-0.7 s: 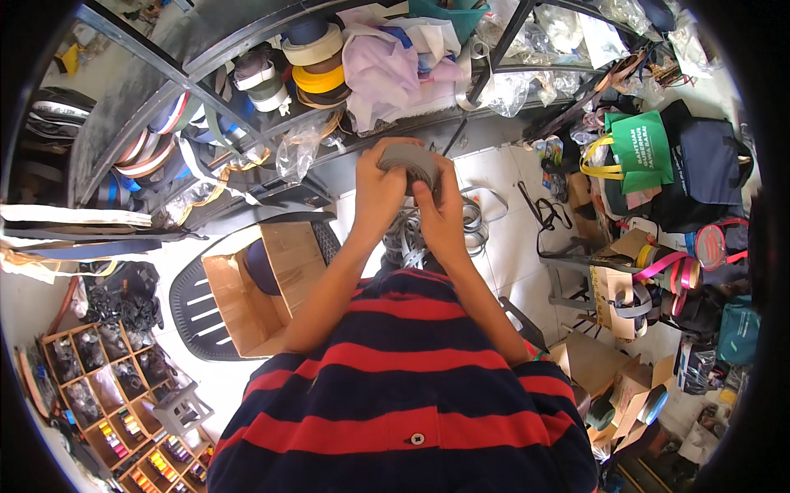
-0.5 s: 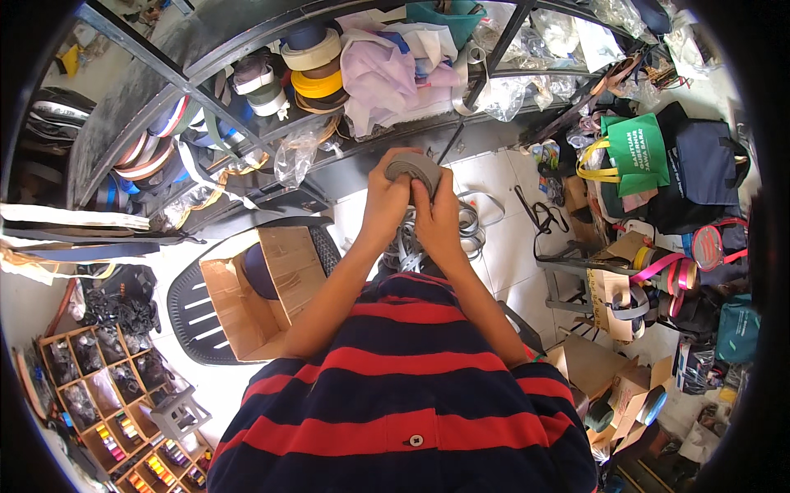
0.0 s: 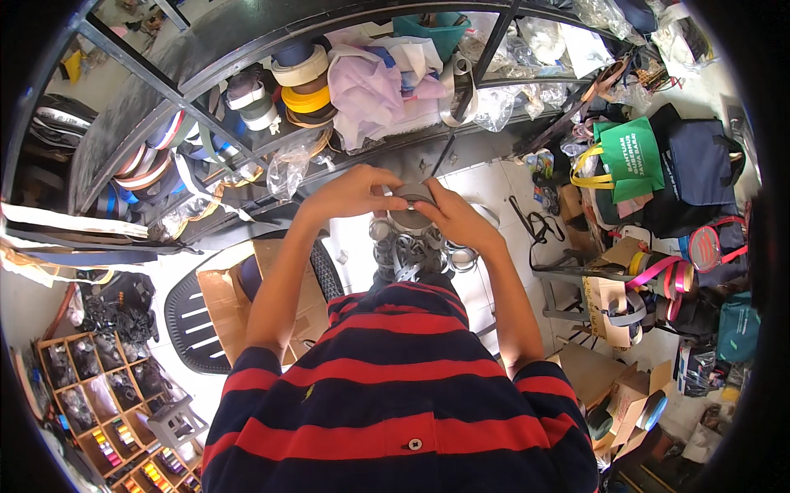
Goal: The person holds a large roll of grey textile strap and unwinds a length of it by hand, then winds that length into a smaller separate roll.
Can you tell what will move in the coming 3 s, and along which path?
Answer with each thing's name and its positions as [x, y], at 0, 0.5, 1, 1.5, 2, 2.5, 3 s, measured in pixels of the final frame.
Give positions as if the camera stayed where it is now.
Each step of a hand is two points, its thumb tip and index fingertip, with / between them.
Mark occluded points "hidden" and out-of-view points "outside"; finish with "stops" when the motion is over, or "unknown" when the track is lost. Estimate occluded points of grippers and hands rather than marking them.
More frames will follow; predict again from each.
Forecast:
roll of grey textile strap: [411, 207] [453, 189] [498, 174] [518, 176] [526, 161] [531, 178] [531, 161]
left hand: [402, 204]/[403, 192] [436, 184]/[441, 181] [489, 179]/[483, 166] [509, 179]/[503, 162] [514, 164]/[513, 156] [523, 180]/[517, 167] [527, 170]/[516, 157]
right hand: [417, 203]/[426, 195] [466, 189]/[460, 187] [506, 174]/[501, 163] [525, 176]/[518, 168] [538, 172]/[528, 162] [539, 183]/[528, 167] [538, 166]/[533, 158]

